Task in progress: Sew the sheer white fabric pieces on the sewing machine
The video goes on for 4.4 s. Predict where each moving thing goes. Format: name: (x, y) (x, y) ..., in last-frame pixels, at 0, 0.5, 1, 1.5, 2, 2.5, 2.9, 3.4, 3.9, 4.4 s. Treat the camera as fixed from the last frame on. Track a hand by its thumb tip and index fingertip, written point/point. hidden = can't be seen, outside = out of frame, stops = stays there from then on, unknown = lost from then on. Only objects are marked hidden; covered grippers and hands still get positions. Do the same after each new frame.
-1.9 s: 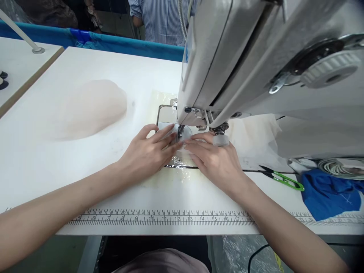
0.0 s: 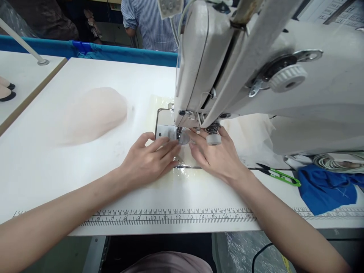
sheer white fabric piece: (181, 148) (178, 147) (178, 145) (178, 145) (178, 143) (176, 146) (176, 145) (177, 144) (176, 140) (176, 138)
left hand: (178, 160)/(185, 148) (173, 154)/(172, 142) (177, 158)/(180, 145) (178, 161)/(180, 143) (178, 160)/(181, 142) (172, 159)/(177, 149) (172, 157)/(178, 147) (171, 160)/(178, 150) (174, 156)/(180, 145) (173, 159)/(177, 149)
right hand: (191, 144)/(188, 140) (203, 148)/(190, 146) (197, 151)/(184, 150) (197, 150)/(184, 145) (197, 148)/(184, 143) (185, 154)/(181, 152) (187, 156)/(181, 153) (184, 161)/(179, 152) (183, 156)/(180, 148) (182, 155)/(180, 146)

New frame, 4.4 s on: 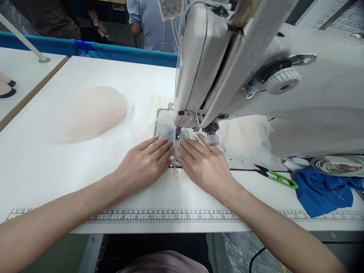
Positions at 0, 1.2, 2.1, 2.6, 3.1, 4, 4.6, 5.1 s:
sheer white fabric piece: (175, 138) (115, 182) (92, 114) (97, 112) hidden hidden hidden hidden
sheer white fabric piece: hidden hidden hidden hidden (237, 142) (235, 137) (222, 204) (173, 196)
left hand: (171, 159)/(175, 149) (117, 150)/(126, 159) (98, 85)/(101, 87) (94, 83)/(98, 84) (145, 175)/(148, 171) (250, 177)/(257, 161) (241, 160)/(240, 169) (180, 154)/(174, 167)
right hand: (180, 155)/(179, 146) (139, 152)/(132, 162) (110, 94)/(119, 89) (122, 112)/(118, 101) (250, 152)/(230, 142) (268, 132)/(252, 130) (238, 174)/(239, 185) (195, 174)/(193, 167)

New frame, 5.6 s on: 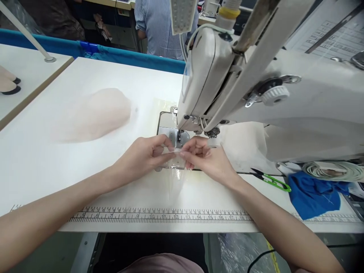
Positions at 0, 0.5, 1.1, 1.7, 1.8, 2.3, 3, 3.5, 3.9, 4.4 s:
sheer white fabric piece: (175, 171) (174, 176) (171, 179) (174, 171) (175, 170) (181, 167) (182, 167) (180, 163) (180, 160) (180, 159)
left hand: (176, 154)/(170, 154) (172, 155)/(176, 155) (175, 157)/(174, 153) (171, 156)/(172, 148) (171, 156)/(175, 152) (176, 163)/(181, 153) (175, 161)/(183, 151) (176, 159)/(182, 148) stops
right hand: (179, 153)/(182, 155) (182, 158)/(179, 156) (182, 161)/(177, 160) (180, 152)/(178, 155) (179, 150)/(179, 153) (185, 144)/(184, 144) (194, 149)/(189, 145) (187, 152)/(184, 143) stops

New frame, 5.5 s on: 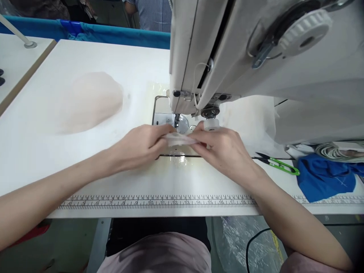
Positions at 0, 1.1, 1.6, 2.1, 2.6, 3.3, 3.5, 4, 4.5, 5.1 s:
sheer white fabric piece: (179, 140) (175, 140) (175, 134) (177, 138) (175, 135) (175, 132) (174, 131) (175, 129) stops
left hand: (168, 137)/(170, 145) (168, 155)/(179, 148) (169, 145)/(182, 136) (168, 151)/(179, 143) (168, 150)/(179, 140) (167, 145)/(176, 138) (166, 143)/(175, 136) (166, 138)/(176, 132) (168, 138)/(177, 131) (168, 138)/(176, 128)
right hand: (191, 141)/(185, 142) (190, 149)/(186, 157) (190, 138)/(183, 141) (189, 141)/(183, 146) (190, 138)/(184, 144) (184, 140)/(181, 137) (182, 140)/(180, 134) (182, 137)/(180, 130) stops

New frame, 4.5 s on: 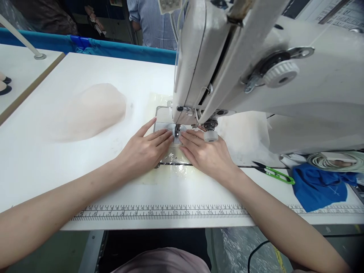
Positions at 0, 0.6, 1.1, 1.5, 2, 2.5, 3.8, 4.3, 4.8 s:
sheer white fabric piece: (176, 137) (176, 136) (170, 146) (175, 147) (177, 147) (176, 144) (176, 146) (175, 143) (174, 142)
left hand: (169, 146)/(178, 140) (169, 147)/(176, 137) (163, 144)/(172, 141) (165, 146)/(178, 143) (169, 153)/(179, 142) (169, 151)/(178, 141) (170, 161)/(179, 153) (170, 157)/(179, 150) (173, 160)/(179, 149)
right hand: (183, 145)/(180, 137) (183, 144)/(181, 138) (187, 149)/(176, 147) (192, 147)/(185, 144) (188, 143)/(181, 135) (188, 143)/(183, 132) (187, 155)/(183, 158) (188, 152)/(182, 153) (187, 154)/(180, 152)

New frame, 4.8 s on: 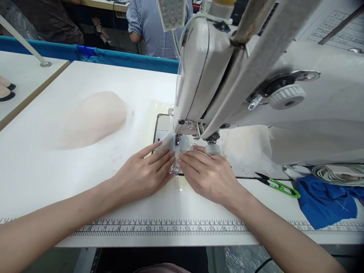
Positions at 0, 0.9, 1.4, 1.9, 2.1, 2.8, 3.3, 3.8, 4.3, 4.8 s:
sheer white fabric piece: (174, 151) (174, 149) (175, 146) (182, 157) (173, 158) (168, 162) (170, 160) (166, 160) (166, 164) (165, 165)
left hand: (172, 170)/(179, 158) (174, 163)/(175, 149) (173, 154)/(174, 140) (171, 166)/(180, 161) (166, 162)/(168, 151) (176, 158)/(170, 161) (166, 151)/(169, 153) (170, 161)/(169, 159) (164, 159)/(173, 159) (165, 159)/(172, 161)
right hand: (187, 163)/(180, 162) (182, 158)/(180, 151) (181, 157)/(180, 147) (186, 154)/(186, 146) (185, 156)/(185, 150) (176, 167)/(178, 163) (181, 164)/(182, 154) (177, 163)/(178, 163) (179, 164)/(176, 160) (179, 164)/(175, 161)

